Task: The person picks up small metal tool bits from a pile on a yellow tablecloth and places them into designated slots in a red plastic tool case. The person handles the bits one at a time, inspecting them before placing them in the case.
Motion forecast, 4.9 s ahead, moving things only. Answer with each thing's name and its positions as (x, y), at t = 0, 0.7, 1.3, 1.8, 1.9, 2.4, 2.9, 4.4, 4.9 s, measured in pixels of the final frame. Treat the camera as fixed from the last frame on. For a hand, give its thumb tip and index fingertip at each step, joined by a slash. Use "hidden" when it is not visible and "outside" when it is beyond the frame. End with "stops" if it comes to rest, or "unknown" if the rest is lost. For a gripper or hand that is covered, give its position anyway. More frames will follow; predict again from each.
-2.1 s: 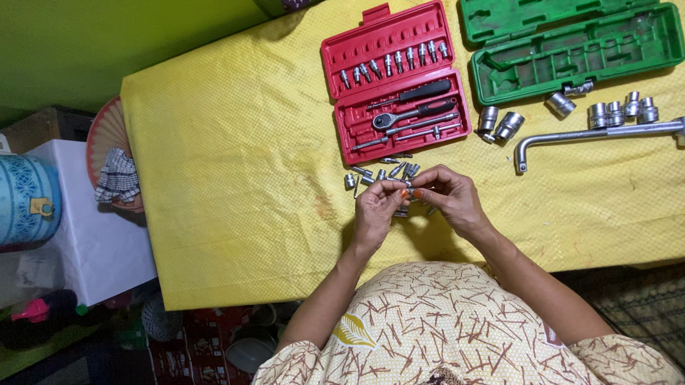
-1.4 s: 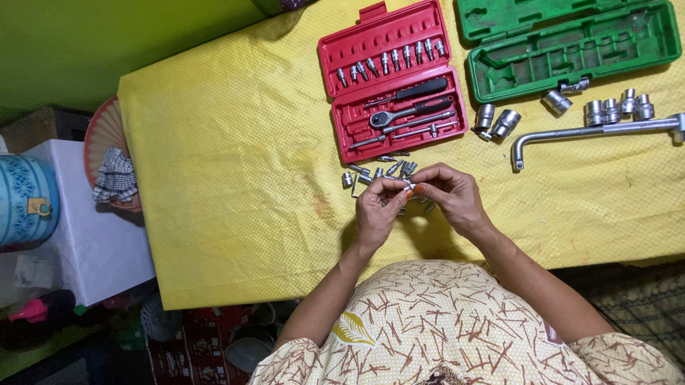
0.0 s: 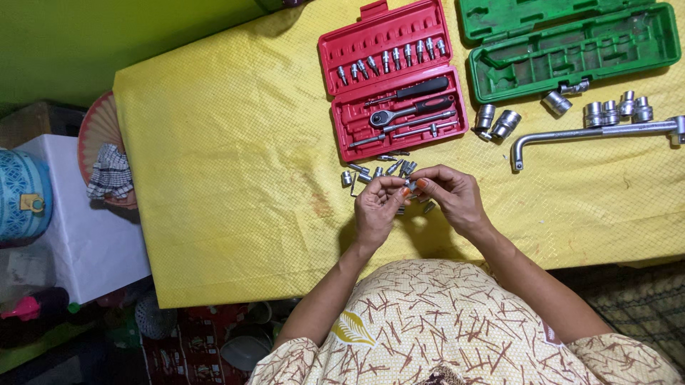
small silver socket bit: (411, 185) (412, 185) (416, 185) (416, 182) (415, 183) (413, 184) (410, 185) (349, 68) (347, 59)
left hand: (404, 192)/(405, 183) (407, 190)/(408, 185) (408, 192)/(411, 183) (410, 193)/(413, 185) (408, 190)/(411, 185) (408, 193)/(408, 184) (404, 187)/(406, 183) (348, 90)/(348, 73) (347, 89)/(349, 71)
right hand: (422, 183)/(414, 176) (422, 185)/(415, 178) (424, 180)/(417, 178) (423, 183)/(420, 181) (424, 181)/(420, 182) (422, 185)/(418, 180) (419, 188)/(417, 180) (357, 64)/(353, 60) (351, 58)/(349, 55)

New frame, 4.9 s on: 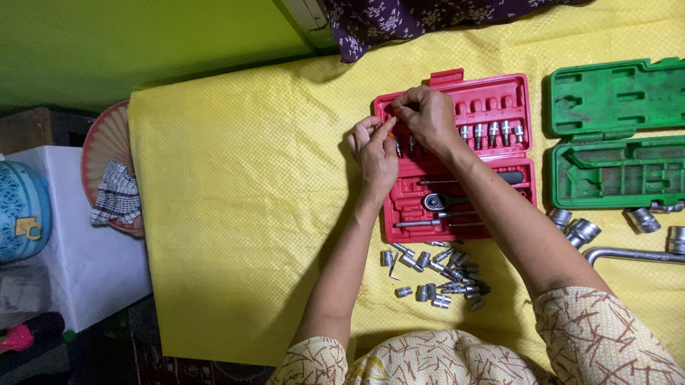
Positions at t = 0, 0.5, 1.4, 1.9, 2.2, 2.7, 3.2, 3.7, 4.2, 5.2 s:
left hand: (388, 141)/(394, 122) (391, 141)/(391, 117) (386, 142)/(391, 121) (426, 198)/(436, 182) (434, 246)/(444, 239) (428, 266)/(436, 260) (431, 263)/(438, 256) (434, 261)/(441, 254) (436, 263)/(443, 253) (456, 278)/(460, 268)
right hand: (398, 108)/(396, 104) (402, 105)/(395, 105) (424, 111)/(407, 104) (462, 183)/(453, 174) (479, 244)/(473, 233) (473, 254)/(463, 246) (462, 255)/(468, 247) (464, 259)/(470, 255) (464, 254)/(466, 250) (466, 271)/(465, 263)

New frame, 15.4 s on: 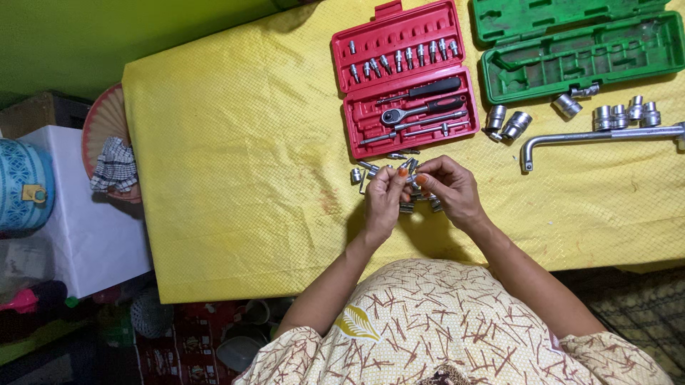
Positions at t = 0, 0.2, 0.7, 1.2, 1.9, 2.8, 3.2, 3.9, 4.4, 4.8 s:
left hand: (405, 171)/(408, 182) (416, 183)/(415, 174) (414, 180)/(416, 173) (407, 175)/(413, 165) (415, 189)/(415, 174) (407, 178)/(412, 185) (412, 182)/(414, 175) (411, 182)/(412, 179) (410, 182)/(409, 177) (405, 180)/(405, 171)

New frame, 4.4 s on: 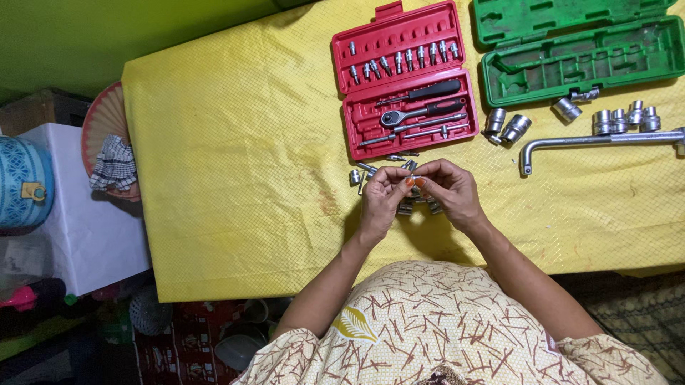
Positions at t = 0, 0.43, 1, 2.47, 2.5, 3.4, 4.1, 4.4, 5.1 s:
small silver socket bit: (413, 178) (409, 179) (410, 180) (380, 129) (377, 126) (348, 88) stops
left hand: (410, 181)/(409, 175) (405, 179)/(405, 170) (405, 180)/(403, 171) (372, 134)/(369, 124) (371, 132)/(367, 121) (341, 105)/(336, 72) (347, 92)/(345, 88) (354, 102)/(349, 86) (352, 92)/(350, 86)
right hand: (419, 180)/(417, 174) (417, 186)/(417, 181) (417, 184)/(420, 178) (389, 132)/(387, 125) (387, 130)/(385, 124) (357, 89)/(352, 81) (367, 94)/(357, 84) (370, 89)/(360, 80) (370, 88)/(361, 81)

